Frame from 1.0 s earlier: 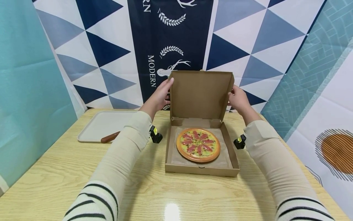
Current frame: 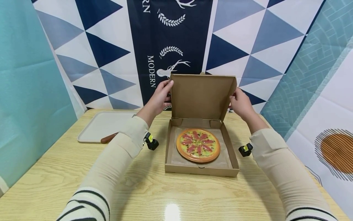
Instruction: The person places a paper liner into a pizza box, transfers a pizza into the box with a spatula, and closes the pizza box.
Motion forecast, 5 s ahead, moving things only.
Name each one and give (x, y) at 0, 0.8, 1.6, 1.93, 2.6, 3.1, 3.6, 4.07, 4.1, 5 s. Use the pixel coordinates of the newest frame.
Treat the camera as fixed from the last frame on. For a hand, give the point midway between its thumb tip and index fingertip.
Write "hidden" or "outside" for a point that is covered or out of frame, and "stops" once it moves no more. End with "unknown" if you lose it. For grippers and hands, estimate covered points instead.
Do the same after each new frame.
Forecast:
left hand: (177, 81) (176, 89) (175, 94) (175, 91) (178, 94) (179, 98) (178, 99) (177, 100) (177, 100) (176, 104)
right hand: (235, 92) (236, 100) (241, 100) (245, 96) (242, 97) (241, 100) (240, 102) (237, 104) (237, 104) (235, 106)

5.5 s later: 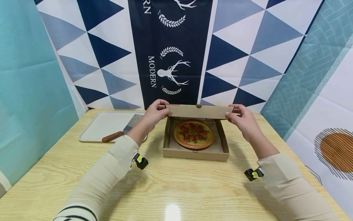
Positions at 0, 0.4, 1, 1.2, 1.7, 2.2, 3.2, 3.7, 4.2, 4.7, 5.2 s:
cardboard pizza box: (197, 118) (196, 120) (197, 122) (197, 122) (196, 124) (196, 127) (196, 131) stops
left hand: (176, 108) (175, 111) (175, 113) (175, 114) (175, 116) (175, 118) (175, 127) (175, 132) (175, 134) (178, 133) (178, 136)
right hand: (234, 109) (231, 113) (231, 115) (231, 116) (231, 118) (230, 122) (229, 131) (228, 135) (228, 135) (226, 134) (226, 138)

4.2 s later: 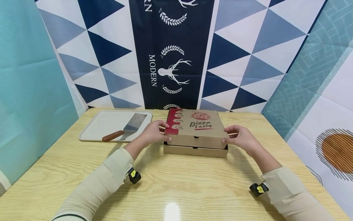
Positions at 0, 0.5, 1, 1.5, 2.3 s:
left hand: (176, 134) (178, 133) (179, 136) (183, 132) (182, 136)
right hand: (229, 135) (227, 134) (228, 138) (222, 135) (222, 141)

